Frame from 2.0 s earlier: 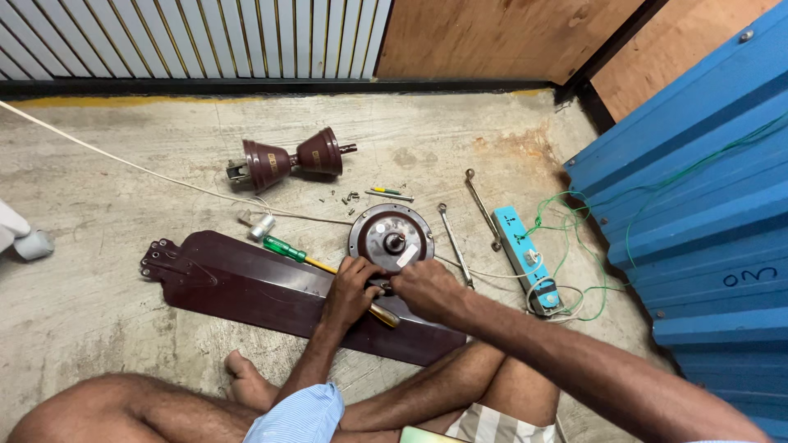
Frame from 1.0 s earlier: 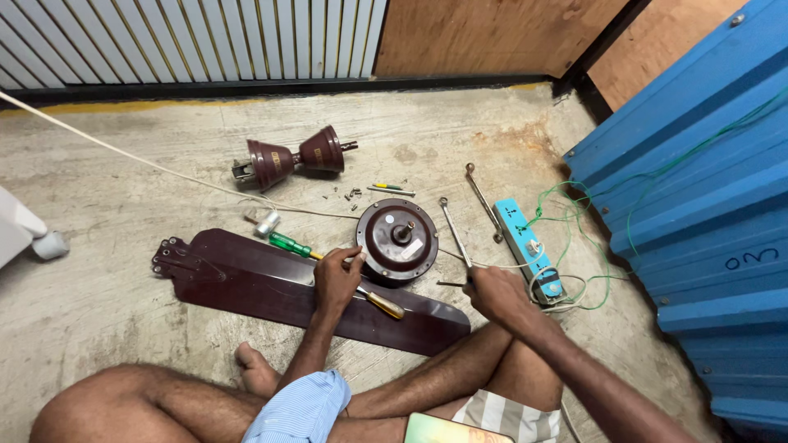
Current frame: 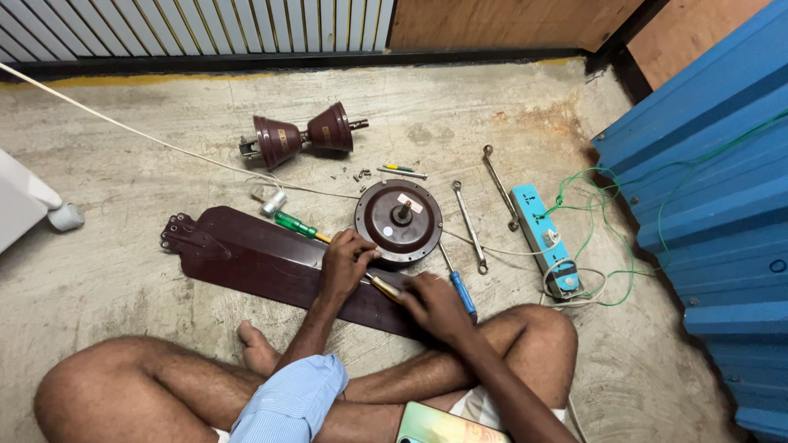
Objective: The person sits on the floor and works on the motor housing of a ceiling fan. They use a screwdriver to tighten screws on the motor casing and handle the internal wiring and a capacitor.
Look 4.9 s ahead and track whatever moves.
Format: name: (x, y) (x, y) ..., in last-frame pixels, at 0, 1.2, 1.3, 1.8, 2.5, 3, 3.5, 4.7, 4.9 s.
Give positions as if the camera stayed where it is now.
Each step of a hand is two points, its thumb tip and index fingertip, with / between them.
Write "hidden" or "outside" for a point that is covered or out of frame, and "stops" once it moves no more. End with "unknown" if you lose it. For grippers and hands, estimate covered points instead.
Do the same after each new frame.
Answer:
amber-handled screwdriver: (384, 287) (410, 244) (410, 243) (407, 245) (402, 255) (398, 261) hidden hidden hidden
left hand: (378, 254)/(374, 249) (393, 266)/(389, 252) (393, 266)/(390, 252) (391, 262)/(389, 253) (390, 265)/(387, 259) (393, 267)/(393, 264) (394, 263)/(396, 258) (392, 270)/(392, 257) (390, 269)/(395, 254)
right hand: (405, 297)/(409, 281) (406, 246)/(415, 243) (402, 248)/(412, 243) (395, 250)/(409, 241) (396, 266)/(392, 261) (385, 256)/(400, 254) (410, 270)/(399, 258) (404, 256)/(403, 252) (405, 251)/(414, 253)

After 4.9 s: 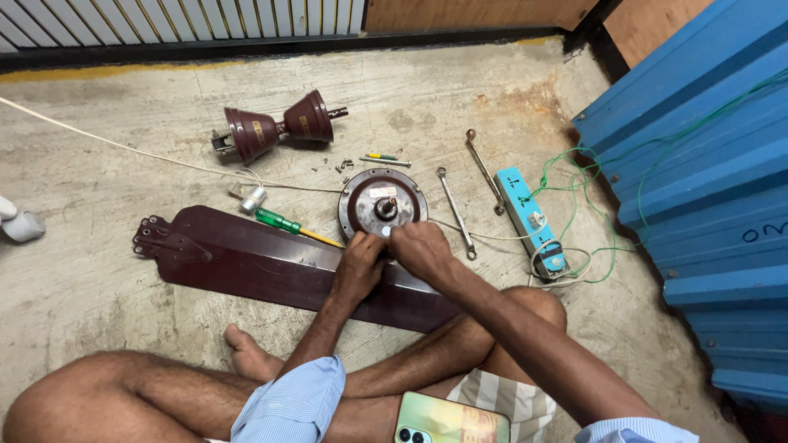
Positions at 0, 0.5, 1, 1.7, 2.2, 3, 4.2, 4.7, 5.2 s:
smartphone with green back: (452, 421) (452, 421) (452, 421) (434, 427) (414, 373) (106, 425) hidden outside outside
left hand: (382, 261)/(387, 245) (376, 260)/(382, 246) (381, 256)/(383, 247) (383, 256)/(384, 249) (381, 256)/(382, 248) (379, 255)/(379, 248) (378, 255)/(377, 246) (374, 256)/(349, 237) (377, 254)/(356, 245)
right hand: (397, 241)/(407, 244) (400, 250)/(399, 247) (373, 257)/(389, 223) (451, 426)/(428, 394) (457, 348)/(375, 364) (354, 366)/(311, 361) (400, 254)/(384, 231) (400, 246)/(386, 238) (394, 247)/(389, 242)

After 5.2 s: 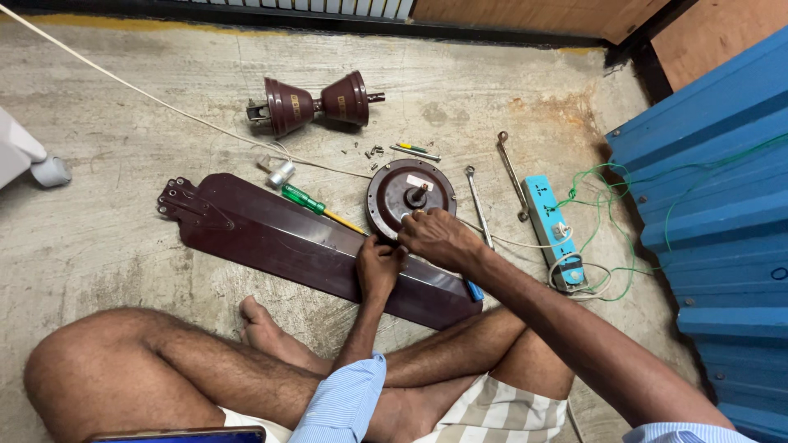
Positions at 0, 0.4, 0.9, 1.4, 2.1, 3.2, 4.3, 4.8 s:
left hand: (397, 245)/(376, 233) (402, 248)/(379, 236) (405, 249)/(379, 238) (398, 246)/(381, 237) (400, 245)/(383, 235) (399, 240)/(399, 251) (248, 429)/(248, 380) (201, 435)/(191, 418)
right hand: (420, 239)/(415, 234) (410, 239)/(425, 240) (414, 233)/(419, 228) (407, 238)/(421, 237) (399, 249)/(420, 241) (424, 240)/(424, 236) (424, 237)/(427, 238) (435, 241)/(430, 242)

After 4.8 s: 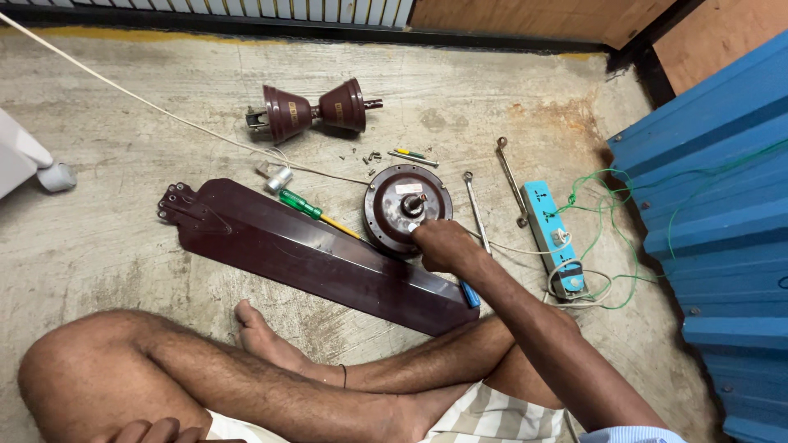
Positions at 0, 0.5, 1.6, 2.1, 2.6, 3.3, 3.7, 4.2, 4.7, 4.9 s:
left hand: (201, 437)/(191, 420) (211, 437)/(200, 405) (397, 246)/(424, 170) (396, 246)/(413, 171) (397, 245)/(409, 169) (406, 247)/(400, 172) (405, 248)/(398, 173) (412, 244)/(396, 172) (382, 239)/(365, 194) (395, 249)/(366, 192)
right hand: (435, 246)/(430, 246) (434, 237)/(428, 239) (421, 243)/(417, 237) (439, 242)/(442, 242) (435, 243)/(432, 236) (448, 236)/(443, 231) (435, 237)/(451, 247) (449, 240)/(453, 240) (443, 242)/(449, 228) (436, 248)/(437, 241)

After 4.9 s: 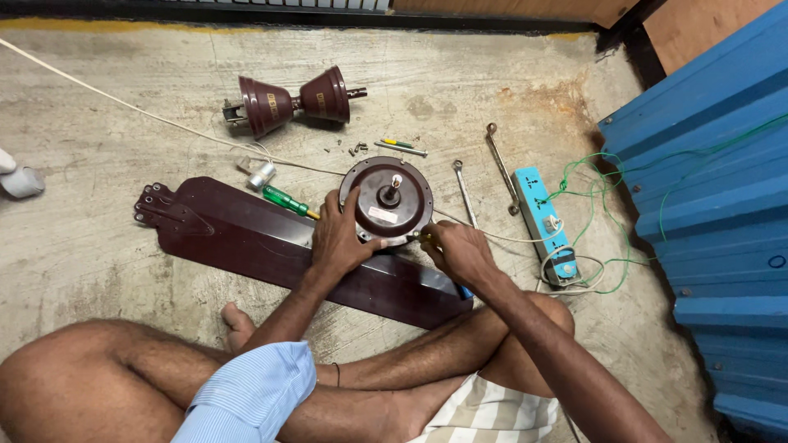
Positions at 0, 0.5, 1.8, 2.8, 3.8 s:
left hand: (384, 247)/(352, 189) (389, 255)/(390, 175) stops
right hand: (426, 246)/(427, 239) (440, 237)/(440, 235) (434, 238)/(437, 239) (427, 238)/(437, 236) (439, 234)/(425, 226)

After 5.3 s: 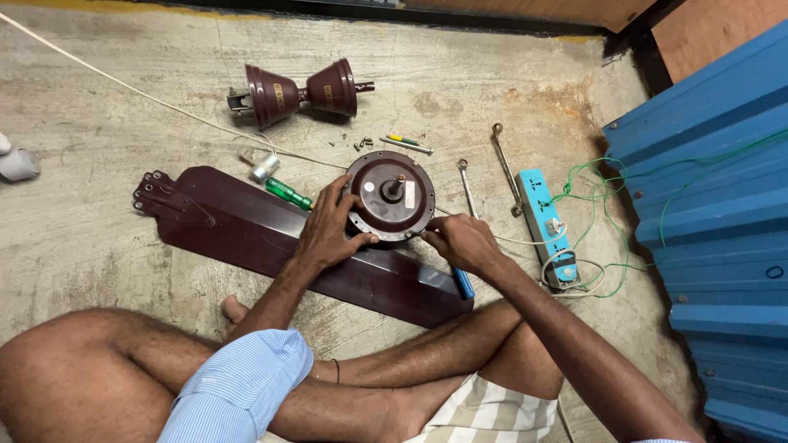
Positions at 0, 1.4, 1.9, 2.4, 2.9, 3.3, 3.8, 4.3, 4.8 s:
amber-handled screwdriver: (430, 234) hidden hidden hidden hidden (419, 242) (449, 234) (445, 227) (418, 250)
left hand: (376, 242)/(358, 203) (381, 252)/(359, 176) (381, 248)/(361, 174) (381, 247)/(360, 173) (381, 248)/(360, 175) (381, 248)/(359, 173) (370, 217)/(356, 169) (354, 218)/(339, 198) (353, 209)/(338, 203)
right hand: (425, 237)/(431, 236) (429, 236)/(430, 234) (424, 240)/(421, 233) (418, 232)/(417, 232) (423, 241)/(420, 240) (417, 248)/(422, 238) (445, 237)/(450, 232) (431, 229)/(441, 222) (414, 254)/(418, 233)

